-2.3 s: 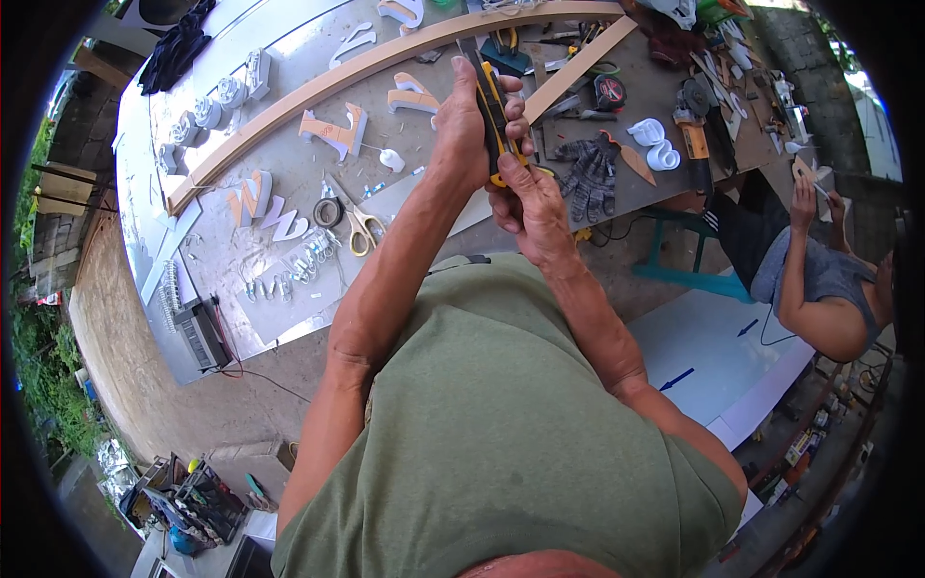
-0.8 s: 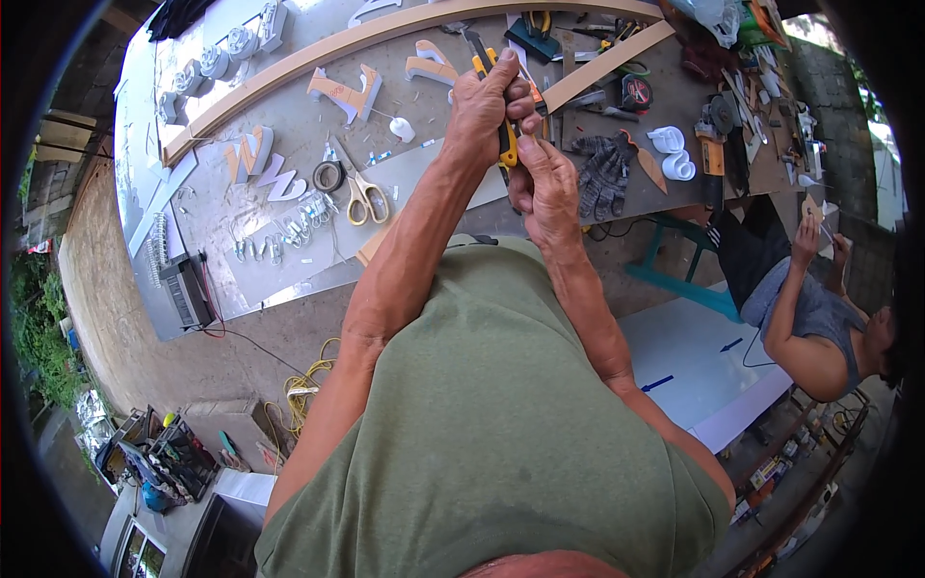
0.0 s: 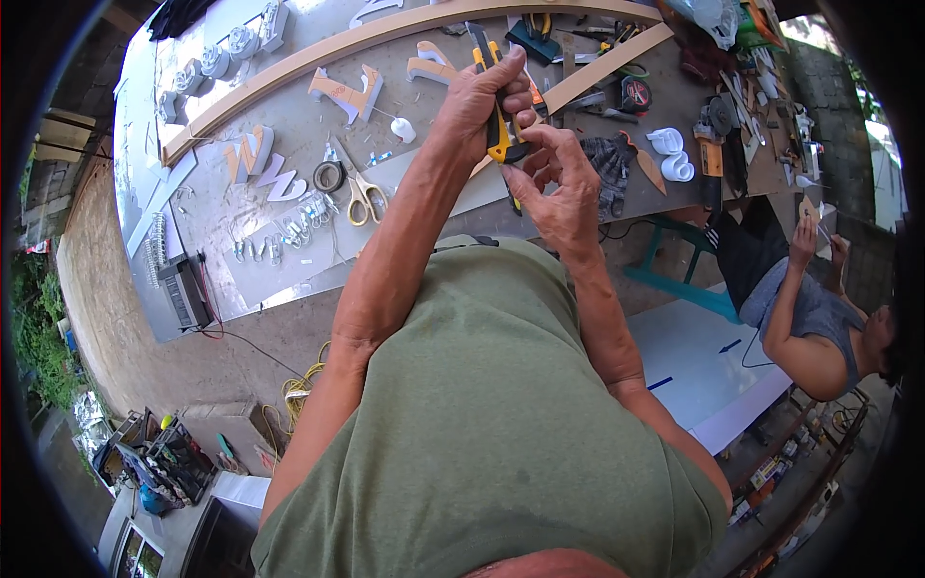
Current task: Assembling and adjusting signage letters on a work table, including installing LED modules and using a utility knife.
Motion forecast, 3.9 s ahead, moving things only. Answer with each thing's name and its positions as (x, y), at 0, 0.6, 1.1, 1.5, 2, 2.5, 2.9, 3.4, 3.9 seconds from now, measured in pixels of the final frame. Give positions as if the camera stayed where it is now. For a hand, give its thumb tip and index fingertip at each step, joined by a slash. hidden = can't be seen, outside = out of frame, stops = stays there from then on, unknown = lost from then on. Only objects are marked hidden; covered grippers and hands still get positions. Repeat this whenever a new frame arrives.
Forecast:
yellow and black utility knife: (496, 98) (504, 117) (523, 123) (551, 119) (551, 113) (532, 127) (530, 143) (509, 145) (519, 141)
left hand: (515, 50)/(511, 70) (524, 74)/(523, 96) (533, 78)/(543, 95) (550, 83)/(548, 93) (544, 72)/(567, 75) (557, 95)/(575, 106) (555, 119)/(570, 136) (516, 97)/(554, 124) (502, 90)/(542, 132)
right hand: (509, 171)/(526, 135) (495, 188)/(517, 163) (520, 172)/(540, 156) (601, 155)/(567, 152) (589, 165)/(561, 153) (545, 182)/(530, 167) (533, 192)/(520, 188) stops

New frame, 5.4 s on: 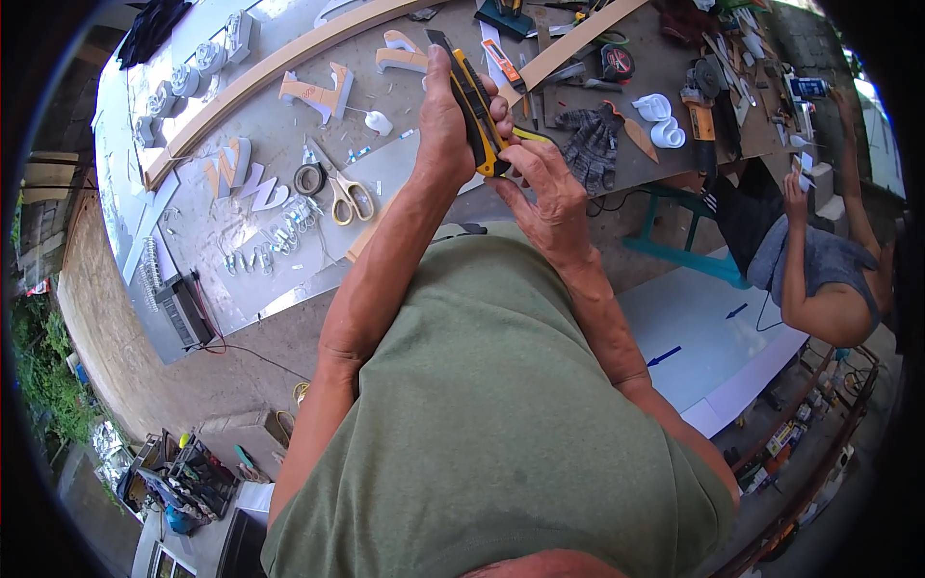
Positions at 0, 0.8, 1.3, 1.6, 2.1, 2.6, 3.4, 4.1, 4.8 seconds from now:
yellow and black utility knife: (474, 110) (486, 150) (486, 133) (499, 129) (511, 135) (512, 138) (507, 122) (841, 206) (841, 206)
left hand: (426, 51)/(489, 88) (466, 92)/(496, 133) (473, 89)/(506, 113) (512, 133)/(526, 102) (497, 111)/(532, 112) (497, 116)/(531, 124) (477, 102)/(516, 99) (527, 84)/(555, 95) (504, 137)/(502, 157)
right hand: (497, 180)/(506, 148) (485, 211)/(495, 186) (545, 162)/(540, 161) (521, 174)/(507, 175) (513, 149)/(508, 137) (507, 152)/(499, 136) (524, 163)/(499, 153) (539, 171)/(530, 175) (539, 176)/(534, 179)

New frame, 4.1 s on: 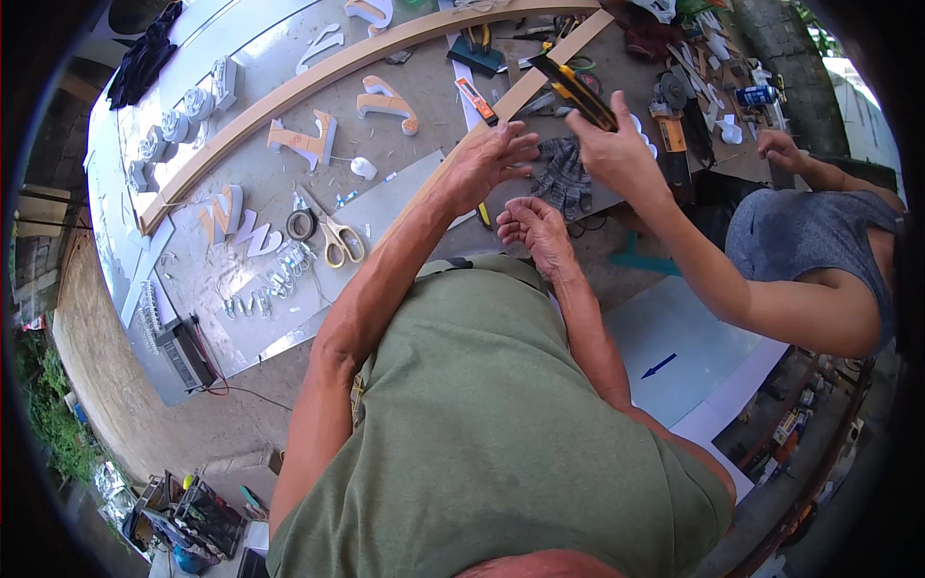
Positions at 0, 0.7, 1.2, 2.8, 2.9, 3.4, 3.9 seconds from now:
left hand: (498, 122)/(526, 129) (481, 174)/(481, 193) (472, 182)/(471, 200) (495, 183)/(494, 199) (503, 194)/(502, 207) (543, 232)/(540, 236) (558, 259)/(556, 263)
right hand: (517, 204)/(509, 207) (519, 207)/(514, 210) (519, 205)/(513, 209) (536, 234)/(528, 235) (554, 232)/(545, 232) (571, 237)/(563, 235) (584, 258)/(576, 254)

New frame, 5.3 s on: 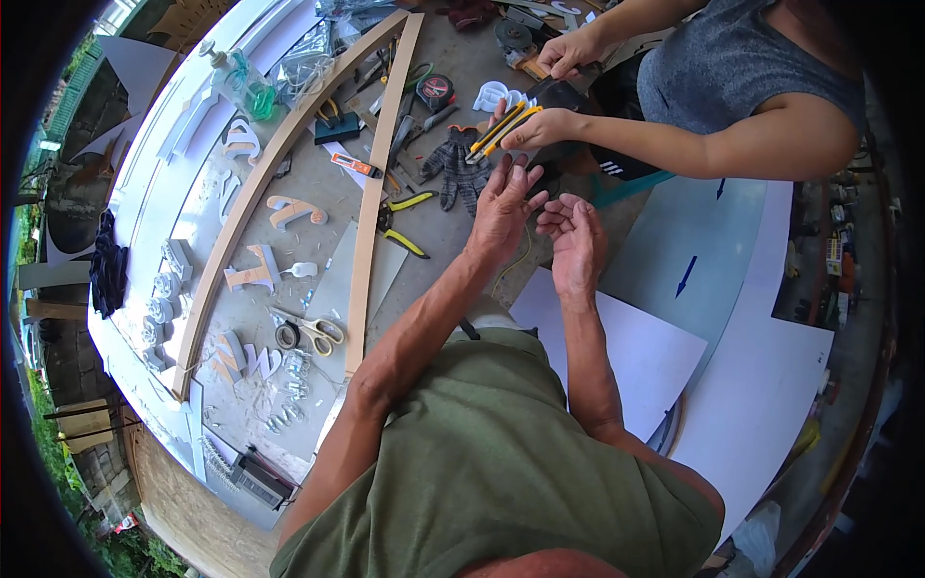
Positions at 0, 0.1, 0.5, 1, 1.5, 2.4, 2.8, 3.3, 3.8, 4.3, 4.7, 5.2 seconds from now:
left hand: (518, 172)/(515, 155) (507, 174)/(509, 158) (478, 193)/(490, 187) (442, 245)/(451, 240) (429, 254)/(440, 255) (403, 265)/(411, 269) (386, 274)/(397, 276) (367, 296)/(379, 298) (365, 324)/(378, 325) (362, 350)/(373, 348) (379, 326)/(390, 324) (389, 303)/(400, 302)
right hand: (583, 206)/(565, 197) (578, 211)/(561, 202) (551, 226)/(539, 220) (500, 241)/(496, 239) (493, 223)/(497, 217) (466, 208)/(468, 193) (489, 156)/(480, 146) (489, 163)/(489, 151) (482, 162)/(479, 148) (513, 149)/(514, 142) (507, 128)/(506, 120) (482, 151)/(481, 143)

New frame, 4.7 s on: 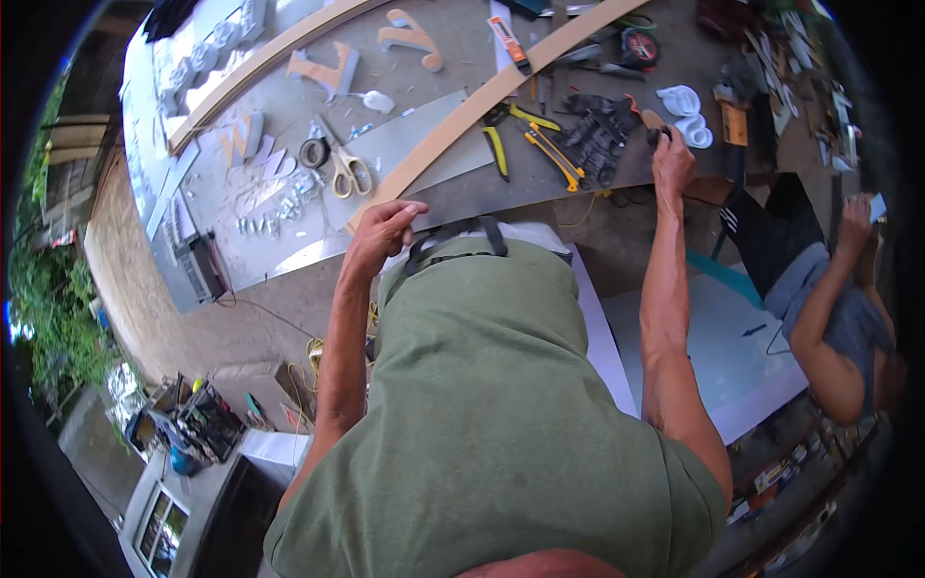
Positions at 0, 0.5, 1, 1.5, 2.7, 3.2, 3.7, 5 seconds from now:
orange blade case with black cap: (510, 45) (510, 45) (510, 45) (504, 46) (515, 255) (507, 211) (518, 165) (514, 156)
left hand: (413, 207)/(425, 211) (440, 193)/(449, 198) (476, 118)/(471, 118) (515, 42)/(479, 35) (517, 266)/(505, 263) (496, 206)/(524, 219) (502, 175)/(532, 192) (502, 174)/(524, 173)
right hand: (666, 136)/(670, 128) (631, 133)/(636, 125) (587, 133)/(593, 124) (547, 94)/(551, 90) (534, 276)/(538, 259) (551, 209)/(533, 194) (541, 160)/(528, 148) (539, 156)/(525, 137)

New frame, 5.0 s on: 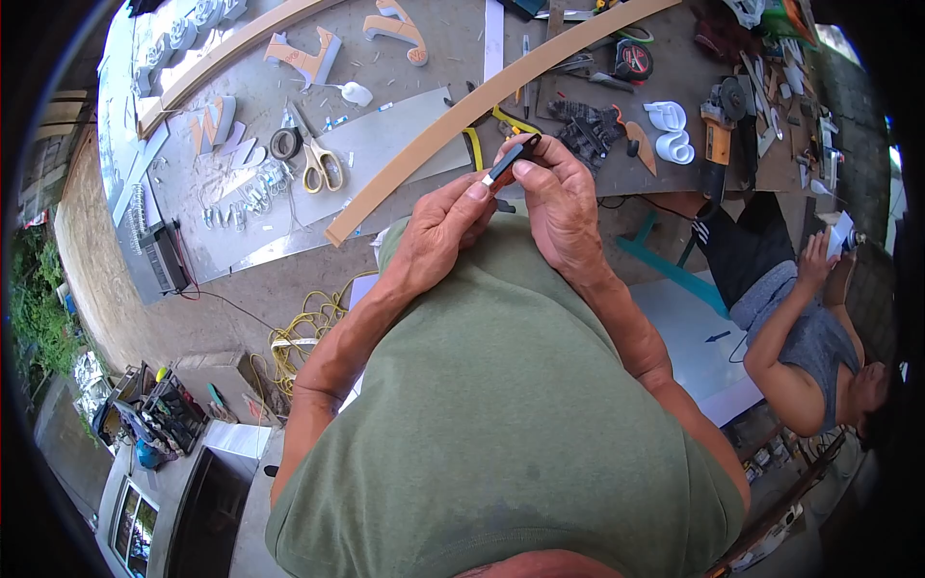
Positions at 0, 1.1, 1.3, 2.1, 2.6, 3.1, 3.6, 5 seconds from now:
orange blade case with black cap: (500, 171) (486, 155) (487, 158) (484, 153) (469, 153) (458, 143) (441, 139) (463, 174)
strip of clear plastic wrap: hidden hidden hidden (481, 211) (480, 170) (462, 179) hidden hidden
left hand: (482, 184)/(503, 182) (473, 173)/(500, 174) (480, 174)/(506, 172) (466, 158)/(492, 169) (448, 150)/(484, 143) (445, 141)/(480, 134) (437, 147)/(461, 146) (478, 180)/(480, 178)
right hand: (522, 168)/(510, 146) (519, 156)/(518, 133) (519, 157)/(518, 139) (510, 232)/(513, 225) (499, 171)/(515, 154) (481, 192)/(484, 183) (501, 168)/(515, 161) (490, 168)/(480, 150)

